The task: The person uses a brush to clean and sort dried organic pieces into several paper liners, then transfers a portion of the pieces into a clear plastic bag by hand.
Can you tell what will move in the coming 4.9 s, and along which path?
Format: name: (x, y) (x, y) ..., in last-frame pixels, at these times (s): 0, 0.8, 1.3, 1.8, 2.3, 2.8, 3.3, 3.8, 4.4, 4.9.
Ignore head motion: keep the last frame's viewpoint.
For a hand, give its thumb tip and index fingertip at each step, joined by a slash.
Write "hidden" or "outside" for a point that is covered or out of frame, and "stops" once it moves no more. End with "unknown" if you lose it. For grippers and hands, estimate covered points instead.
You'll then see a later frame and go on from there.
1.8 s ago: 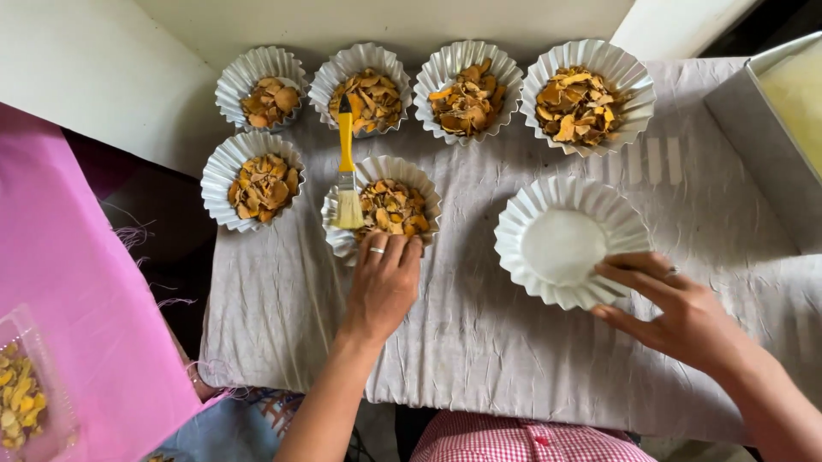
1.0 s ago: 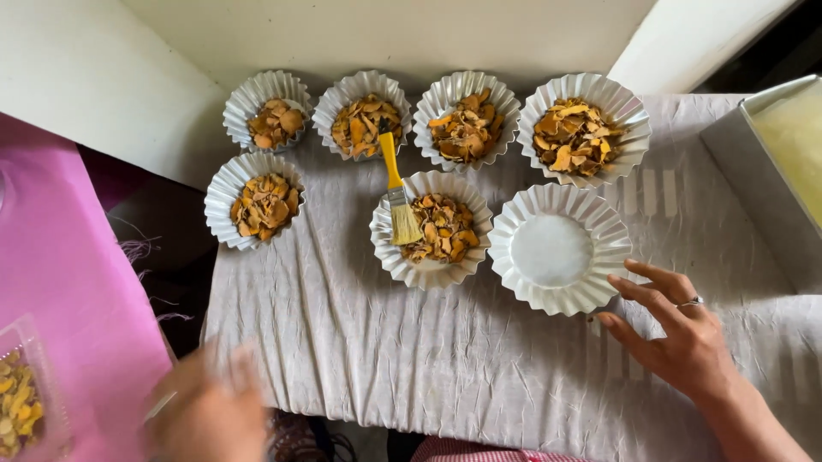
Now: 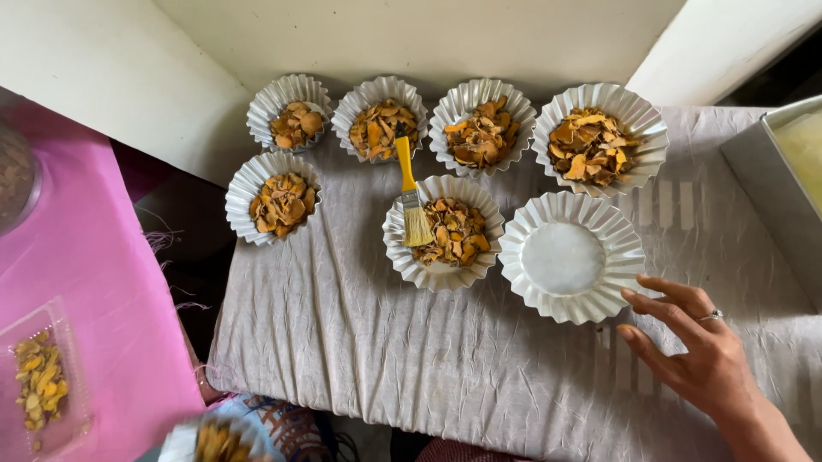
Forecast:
large fluted tin of dried pieces: (443, 232) (443, 232) (443, 232) (443, 232) (443, 232) (443, 232) (443, 232) (458, 235) (465, 235) (465, 235)
wide fluted tin: (572, 257) (572, 257) (572, 257) (572, 257) (572, 257) (572, 257) (588, 261) (597, 262) stops
medium fluted tin of dried pieces: (272, 198) (272, 198) (316, 210) (340, 219) stops
small fluted tin of dried pieces: (216, 443) (268, 315) (268, 315) (268, 315) (244, 285) (247, 209) (250, 212) (259, 214) stops
left hand: (289, 420)/(284, 420) (328, 265)/(302, 244) (352, 261)/(343, 233) (368, 278)/(344, 251) (268, 332)/(260, 315) (262, 260)/(266, 237) (265, 264)/(270, 240) (272, 259)/(278, 243) (350, 237)/(350, 229) (416, 191)/(401, 204)
right hand: (624, 332)/(628, 299) (629, 330)/(633, 299) (628, 325)/(632, 297) (610, 335)/(613, 300) (622, 330)/(622, 297) (624, 326)/(626, 297) (625, 329)/(629, 300) (488, 314)/(483, 278) (566, 330)/(559, 287) (562, 334)/(557, 298)

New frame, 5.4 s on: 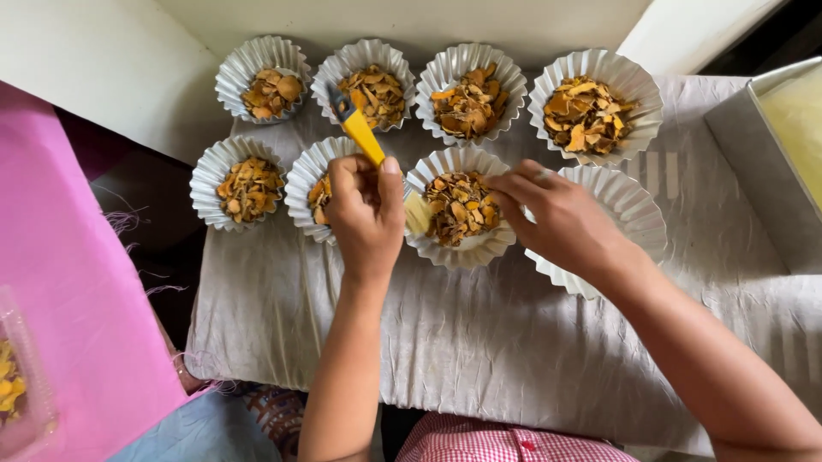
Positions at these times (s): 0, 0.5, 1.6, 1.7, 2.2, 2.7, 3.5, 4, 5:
yellow-handled brush: (378, 157) (358, 192) (405, 213) (375, 206) (369, 203) (411, 219) (386, 208) (386, 225) (379, 217)
left hand: (391, 166)/(381, 176) (384, 195)/(329, 180) (443, 200)/(434, 187) (422, 192)/(413, 180) (413, 182)/(401, 170) (449, 207)/(445, 197) (426, 189)/(415, 177) (432, 207)/(428, 190) (423, 195)/(415, 179)
right hand: (491, 201)/(483, 192) (483, 200)/(484, 192) (524, 208)/(522, 193) (559, 217)/(550, 205) (452, 217)/(454, 206) (493, 188)/(490, 190) (495, 204)/(500, 196) (491, 195)/(489, 187) (467, 209)/(468, 204)

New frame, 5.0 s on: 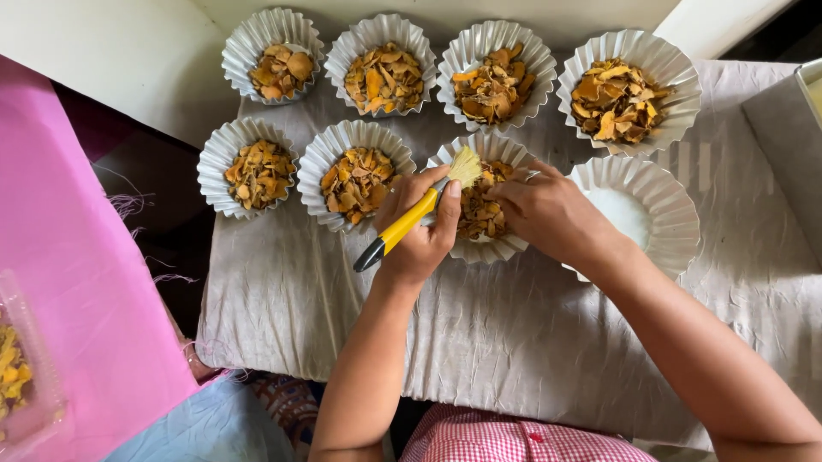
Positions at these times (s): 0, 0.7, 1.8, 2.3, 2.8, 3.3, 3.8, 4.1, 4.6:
yellow-handled brush: (419, 212) (416, 210) (400, 198) (405, 198) (427, 210) (404, 202) (409, 208) (405, 204) (403, 204)
left hand: (455, 185)/(447, 168) (452, 185)/(443, 168) (439, 178)/(431, 164) (441, 177)/(433, 162) (461, 195)/(459, 183) (443, 179)/(439, 168) (451, 188)/(454, 175) (440, 182)/(439, 171) (438, 178)/(433, 168)
right hand: (495, 200)/(495, 195) (576, 226)/(576, 204) (582, 228)/(595, 222) (490, 197)/(494, 185) (534, 194)/(535, 190) (489, 216)/(482, 200) (502, 206)/(496, 193) (526, 201)/(525, 187) (528, 204)/(522, 181)

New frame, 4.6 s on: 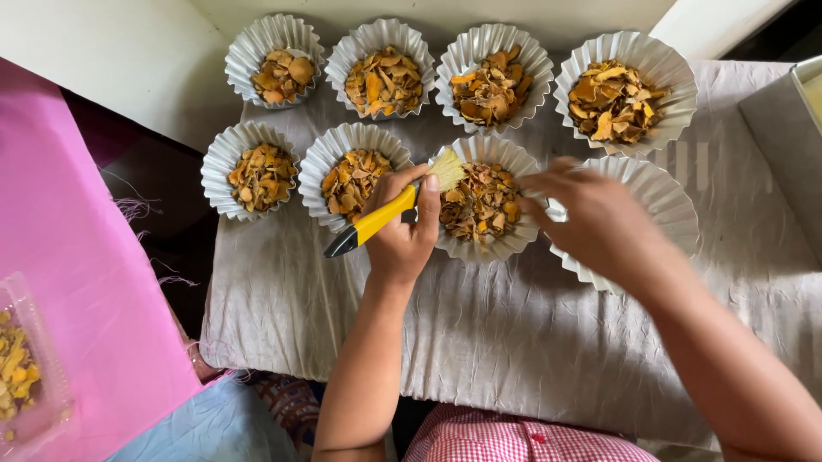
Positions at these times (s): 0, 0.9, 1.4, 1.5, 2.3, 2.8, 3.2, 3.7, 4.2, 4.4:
yellow-handled brush: (397, 205) (400, 206) (402, 193) (393, 198) (375, 204) (377, 212) (374, 208) (377, 208) (401, 216) (400, 211)
left hand: (431, 180)/(425, 170) (435, 180)/(428, 167) (438, 189)/(440, 190) (440, 188)/(444, 186) (417, 179)/(418, 169) (421, 186)/(424, 176) (417, 186)/(417, 176) (419, 183)/(417, 173) (450, 199)/(450, 187) (439, 190)/(438, 181)
right hand: (521, 204)/(515, 182) (467, 212)/(472, 204) (494, 191)/(494, 188) (495, 188)/(498, 184) (488, 211)/(487, 199) (477, 200)/(473, 191) (563, 227)/(559, 218) (523, 221)/(529, 208) (499, 199)/(492, 192) (529, 199)/(528, 188)

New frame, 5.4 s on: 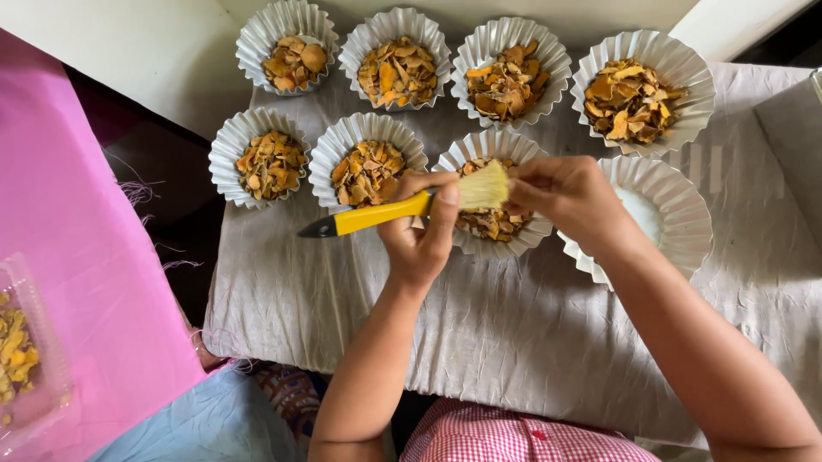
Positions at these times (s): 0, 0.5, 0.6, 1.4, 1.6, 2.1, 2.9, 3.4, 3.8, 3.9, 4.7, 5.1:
yellow-handled brush: (405, 208) (402, 203) (409, 201) (432, 204) (409, 199) (413, 197) (418, 187) (425, 172) (461, 179) (445, 188) (422, 179) (435, 185)
left hand: (453, 188)/(457, 179) (447, 181)/(446, 171) (450, 181)/(449, 171) (476, 191)/(478, 183) (456, 180)/(457, 173) (456, 175)/(454, 167) (471, 169)/(470, 163) (491, 161)/(492, 158) (497, 168)/(497, 166) (502, 178)/(503, 173) (467, 163)/(463, 153) (478, 171)/(472, 162)
right hand: (507, 192)/(502, 190) (585, 229)/(597, 213) (552, 222)/(558, 199) (524, 196)/(528, 183) (557, 212)/(559, 193) (539, 199)/(537, 179) (508, 201)/(509, 185) (529, 185)/(533, 176) (535, 191)/(538, 181) (538, 189)/(541, 177) (513, 217)/(508, 195) (502, 205)/(498, 195)

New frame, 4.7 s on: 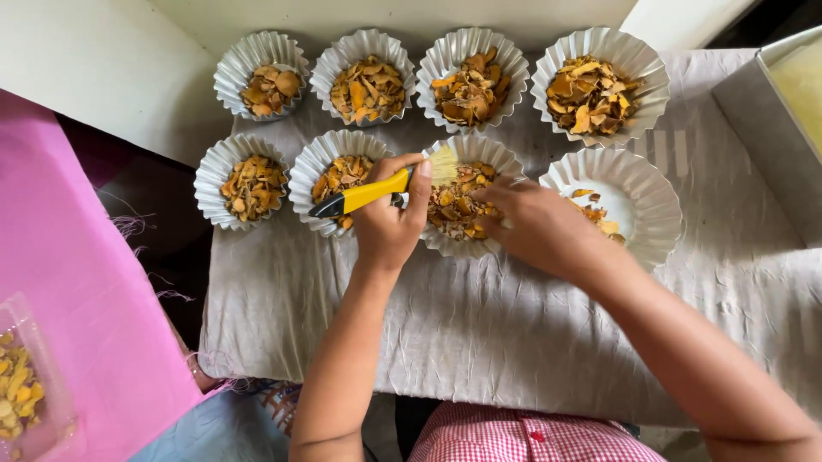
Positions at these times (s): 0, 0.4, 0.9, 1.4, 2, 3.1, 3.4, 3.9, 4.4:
yellow-handled brush: (387, 186) (401, 190) (428, 199) (398, 199) (393, 202) (388, 183) (372, 194) (348, 207) (376, 207)
left hand: (427, 167)/(424, 159) (439, 174)/(435, 166) (468, 186)/(468, 175) (440, 178)/(436, 168) (426, 172)/(421, 160) (442, 170)/(441, 166) (420, 180)/(420, 172) (389, 177)/(389, 165) (430, 187)/(432, 176)
right hand: (484, 215)/(478, 195) (475, 205)/(472, 195) (507, 176)/(502, 167) (567, 210)/(558, 201) (441, 208)/(445, 198) (532, 197)/(530, 185) (574, 207)/(568, 192) (471, 192)/(472, 187) (486, 179)/(480, 177)

